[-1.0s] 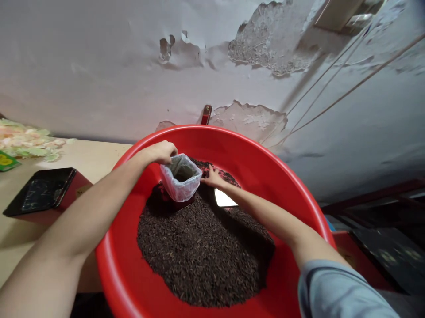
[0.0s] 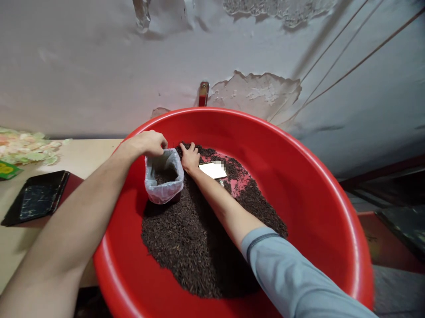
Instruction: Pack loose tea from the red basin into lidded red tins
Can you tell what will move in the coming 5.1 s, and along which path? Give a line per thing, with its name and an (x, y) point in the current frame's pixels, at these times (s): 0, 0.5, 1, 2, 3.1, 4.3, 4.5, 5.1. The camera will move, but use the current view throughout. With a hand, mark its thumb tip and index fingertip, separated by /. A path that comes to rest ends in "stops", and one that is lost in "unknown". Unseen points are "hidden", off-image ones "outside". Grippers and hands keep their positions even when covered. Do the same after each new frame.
red tea tin: (163, 182) (172, 179) (175, 179) (173, 179) (172, 180) (167, 179) stops
clear plastic liner bag: (164, 174) (174, 171) (180, 170) (177, 171) (173, 173) (167, 172) stops
left hand: (156, 154)/(162, 155) (167, 154)/(166, 154) (170, 150)/(172, 151) (174, 148)/(169, 146) (176, 153)/(171, 152) (165, 129)/(165, 143) (167, 131)/(166, 141) (170, 132)/(166, 141)
right hand: (178, 156)/(181, 145) (184, 150)/(187, 144) (184, 131)/(188, 123) (236, 226)/(215, 195) (208, 217)/(191, 211) (152, 162)/(155, 152) (181, 173)/(178, 160) (236, 227)/(210, 223)

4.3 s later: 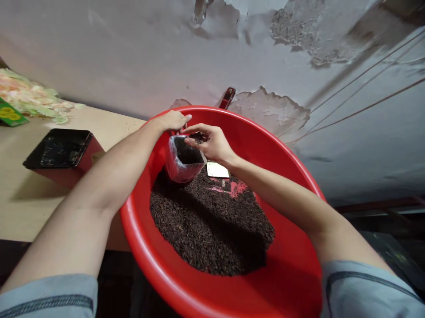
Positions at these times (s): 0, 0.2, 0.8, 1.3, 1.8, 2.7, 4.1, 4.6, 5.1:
red tea tin: (184, 163) (184, 163) (184, 163) (184, 163) (184, 163) (184, 163) (184, 163) (184, 163) (191, 156)
clear plastic liner bag: (185, 155) (185, 155) (185, 155) (185, 155) (185, 155) (185, 155) (185, 155) (185, 155) (191, 144)
left hand: (191, 117)/(185, 130) (192, 120)/(186, 129) (194, 121)/(185, 129) (193, 119)/(185, 126) (191, 124)/(185, 128) (186, 128)/(184, 131) (195, 179)/(183, 177) (174, 138)/(175, 139) (183, 144)/(181, 150)
right hand: (184, 140)/(185, 133) (203, 158)/(201, 146) (230, 222)/(209, 213) (208, 221)/(193, 228) (202, 219)/(191, 222) (195, 122)/(189, 124) (207, 203)/(200, 194) (183, 121)/(189, 121) (198, 161)/(192, 148)

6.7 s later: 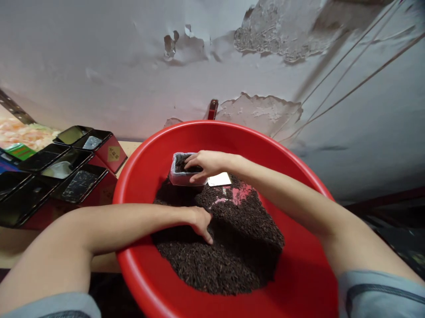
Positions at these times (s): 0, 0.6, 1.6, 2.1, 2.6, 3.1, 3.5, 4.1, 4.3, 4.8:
clear plastic liner bag: (184, 170) (190, 167) (190, 167) (190, 167) (190, 167) (190, 167) (190, 167) (190, 167) (190, 167) (190, 163)
left hand: (213, 250)/(208, 222) (213, 257)/(217, 235) (209, 268)/(207, 243) (196, 155)/(195, 146) (198, 156)/(199, 136) (211, 266)/(210, 221) (207, 282)/(208, 245) (199, 203)/(203, 197) (190, 155)/(192, 146) (183, 156)/(179, 157)
right hand: (193, 180)/(189, 171) (232, 232)/(229, 205) (235, 263)/(215, 237) (197, 153)/(201, 145) (204, 150)/(201, 141) (239, 283)/(214, 221) (246, 289)/(214, 238) (211, 206)/(207, 198) (195, 144)/(195, 148) (203, 158)/(200, 159)

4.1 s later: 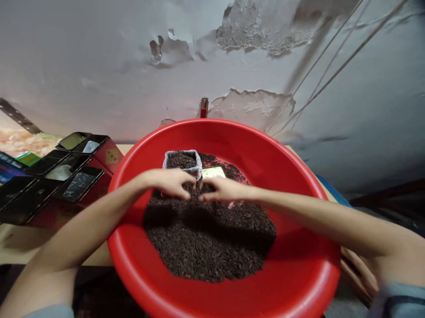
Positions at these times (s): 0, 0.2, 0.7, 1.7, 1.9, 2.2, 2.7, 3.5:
red tea tin: (183, 167) (183, 167) (181, 173) (177, 181) (177, 181) (177, 181) (177, 184) (181, 184)
clear plastic liner bag: (183, 163) (183, 163) (181, 162) (179, 153) (182, 153) (181, 163) (179, 147) (181, 170)
left hand: (187, 198)/(193, 193) (178, 154)/(181, 145) (173, 155)/(169, 157) (154, 148)/(162, 147) (161, 150)/(165, 146) (179, 155)/(182, 150) (192, 178)/(171, 151) (167, 178)/(190, 162)
right hand: (199, 201)/(197, 194) (181, 143)/(183, 147) (193, 156)/(191, 158) (193, 141)/(192, 141) (199, 159)/(191, 138) (174, 174)/(169, 161) (179, 149)/(184, 150) (186, 174)/(189, 173)

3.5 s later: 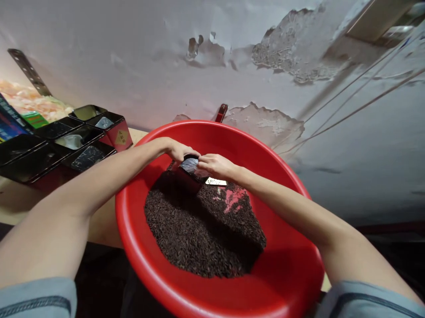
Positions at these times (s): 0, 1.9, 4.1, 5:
red tea tin: (190, 178) (195, 177) outside hidden
glossy black tin lid: (216, 181) (204, 161) outside hidden
left hand: (177, 169)/(200, 159) (200, 175)/(190, 148) unknown
right hand: (197, 170)/(198, 169) (200, 174)/(210, 159) outside unknown

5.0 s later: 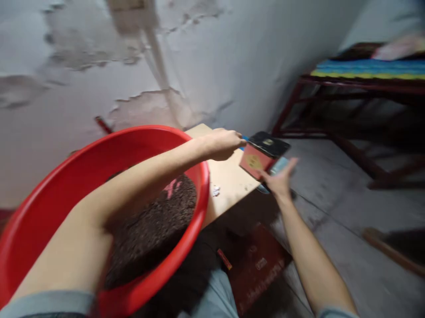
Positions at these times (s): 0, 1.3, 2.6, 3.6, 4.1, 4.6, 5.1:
red tea tin: hidden outside (118, 193) (95, 199) stops
glossy black tin lid: hidden outside (143, 196) stops
clear plastic liner bag: hidden hidden (113, 184) (107, 174) (107, 170) (98, 177) (105, 177)
left hand: (228, 151)/(242, 149) outside (119, 203)/(110, 180) (99, 177)/(99, 171) (85, 181)/(79, 178) (73, 184)/(81, 181) (78, 185)/(90, 179)

